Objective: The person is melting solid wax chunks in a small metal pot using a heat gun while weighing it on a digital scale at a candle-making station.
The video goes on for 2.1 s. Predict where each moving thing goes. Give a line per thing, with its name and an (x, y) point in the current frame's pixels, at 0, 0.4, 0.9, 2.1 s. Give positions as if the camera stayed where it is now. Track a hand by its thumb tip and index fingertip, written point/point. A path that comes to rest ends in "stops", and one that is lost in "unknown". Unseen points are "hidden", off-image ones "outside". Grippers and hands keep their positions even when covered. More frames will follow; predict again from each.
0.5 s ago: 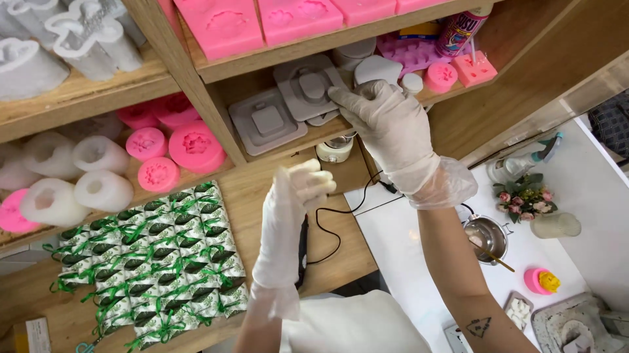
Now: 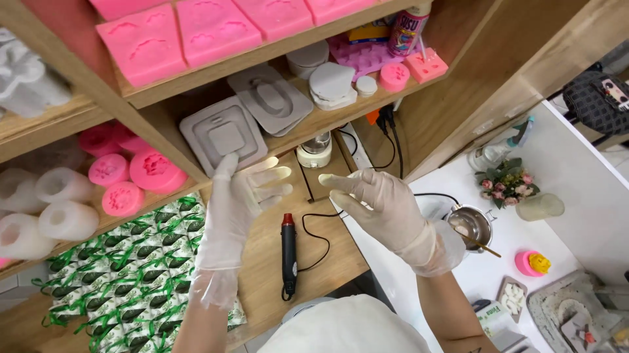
square gray silicone mold: (224, 137) (216, 152) (293, 214) outside
gray silicone mold with oval cavity: (271, 97) (271, 97) (285, 88) hidden
left hand: (229, 156)/(274, 162) (223, 170)/(259, 170) (294, 226)/(315, 234) outside
right hand: (334, 199)/(326, 181) (332, 194)/(331, 153) (292, 142)/(283, 109) outside

